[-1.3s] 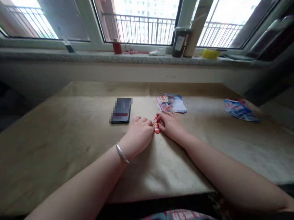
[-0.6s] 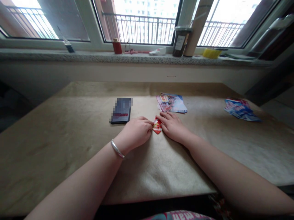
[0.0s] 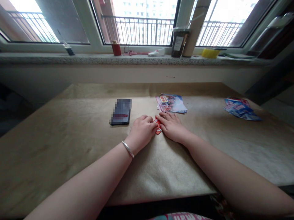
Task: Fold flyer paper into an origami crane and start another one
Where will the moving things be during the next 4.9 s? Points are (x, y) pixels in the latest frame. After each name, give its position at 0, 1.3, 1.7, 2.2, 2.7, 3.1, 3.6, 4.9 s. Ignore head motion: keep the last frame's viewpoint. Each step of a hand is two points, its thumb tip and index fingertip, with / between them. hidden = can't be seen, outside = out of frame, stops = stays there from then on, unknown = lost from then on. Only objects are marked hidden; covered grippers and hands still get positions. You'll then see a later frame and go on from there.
left hand: (157, 128)/(156, 128) (152, 130)/(155, 128) (152, 127)/(153, 127) (151, 127)/(155, 123) (151, 129)/(151, 130) (144, 128)/(144, 129) (143, 128)/(142, 129) (152, 127)/(154, 126)
right hand: (160, 124)/(156, 117) (162, 130)/(158, 130) (162, 127)/(161, 127) (162, 128)/(160, 125) (161, 130)/(161, 130) (166, 130)/(165, 131) (166, 130)/(166, 131) (161, 127)/(162, 128)

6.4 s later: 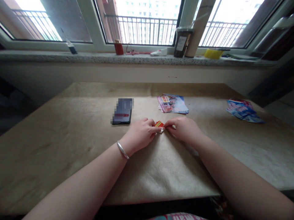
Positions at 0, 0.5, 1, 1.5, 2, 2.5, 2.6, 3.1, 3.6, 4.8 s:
right hand: (168, 127)/(164, 128) (169, 127)/(165, 125) (167, 124)/(163, 123) (166, 128)/(165, 128) (165, 129)/(164, 128) (163, 129)/(160, 127) (163, 129)/(160, 126) (162, 127)/(159, 121) (161, 127)/(161, 120) (164, 128)/(163, 119)

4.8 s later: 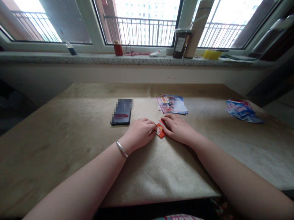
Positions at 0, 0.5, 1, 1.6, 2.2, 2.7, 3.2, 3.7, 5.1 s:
left hand: (155, 132)/(157, 132) (157, 135)/(157, 136) (156, 133)/(158, 133) (156, 133)/(156, 132) (155, 131)/(154, 129) (154, 130)/(154, 129) (153, 130)/(155, 130) (158, 134)/(160, 127) (159, 136)/(164, 137)
right hand: (163, 128)/(162, 120) (164, 128)/(163, 126) (168, 129)/(169, 130) (164, 132)/(165, 131) (162, 134)/(162, 132) (165, 130)/(161, 124) (165, 130)/(164, 131) (165, 127)/(165, 127) (165, 127)/(164, 127)

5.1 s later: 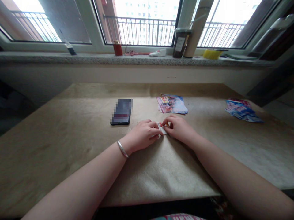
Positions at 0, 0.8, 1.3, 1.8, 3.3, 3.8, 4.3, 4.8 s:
red folded flyer paper: (162, 129) (158, 130) (157, 130) (156, 129) (157, 125) (157, 126) stops
left hand: (158, 136)/(163, 136) (154, 131)/(153, 130) (156, 133)/(155, 128) (158, 136)/(154, 128) (153, 130)/(154, 125) (150, 128)/(153, 128) (150, 128)/(153, 129) (150, 129)/(154, 131)
right hand: (165, 127)/(163, 127) (162, 131)/(158, 130) (161, 132)/(160, 127) (160, 129)/(158, 120) (162, 129)/(162, 128) (164, 127)/(162, 127) (162, 129)/(159, 130) (164, 130)/(158, 131)

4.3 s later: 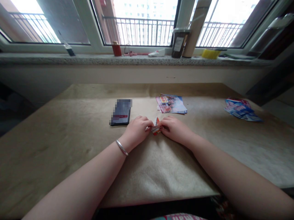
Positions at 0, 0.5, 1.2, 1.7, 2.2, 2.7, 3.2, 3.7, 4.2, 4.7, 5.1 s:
red folded flyer paper: (156, 128) (157, 128) (157, 131) (157, 132) (157, 132) (157, 133) (158, 132) (157, 132) (160, 131) (160, 133) (158, 132)
left hand: (150, 128)/(152, 129) (149, 129)/(154, 131) (152, 131)/(154, 134) (153, 131)/(156, 131) (154, 132)/(155, 133) (152, 132)/(153, 133) (152, 131)/(153, 133) (152, 131)/(149, 132) (156, 133)/(155, 135) (154, 131)/(154, 129) (153, 129)/(153, 129)
right hand: (162, 129)/(159, 130) (163, 130)/(157, 131) (163, 131)/(158, 133) (163, 132)/(160, 132) (163, 132)/(161, 133) (165, 132)/(162, 134) (168, 131)/(165, 134) (164, 132)/(166, 133) (161, 130)/(165, 128) (160, 134)/(157, 129) (161, 130)/(160, 130)

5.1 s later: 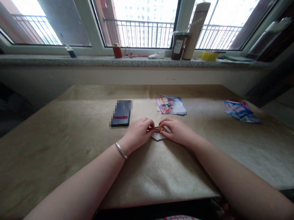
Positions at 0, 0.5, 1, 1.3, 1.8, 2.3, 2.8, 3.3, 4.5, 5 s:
left hand: (153, 130)/(153, 130) (155, 132)/(154, 131) (156, 136)/(155, 132) (154, 131)/(155, 129) (152, 134)/(155, 135) (149, 129)/(153, 132) (156, 132)/(154, 131) (151, 129)/(153, 127) (153, 130)/(152, 130) (150, 131)/(153, 130)
right hand: (161, 132)/(160, 131) (160, 132)/(158, 130) (159, 135)/(158, 130) (160, 130)/(159, 128) (161, 137)/(161, 137) (159, 133)/(158, 134) (160, 133)/(157, 132) (158, 130)/(159, 129) (160, 130)/(158, 130) (161, 132)/(158, 132)

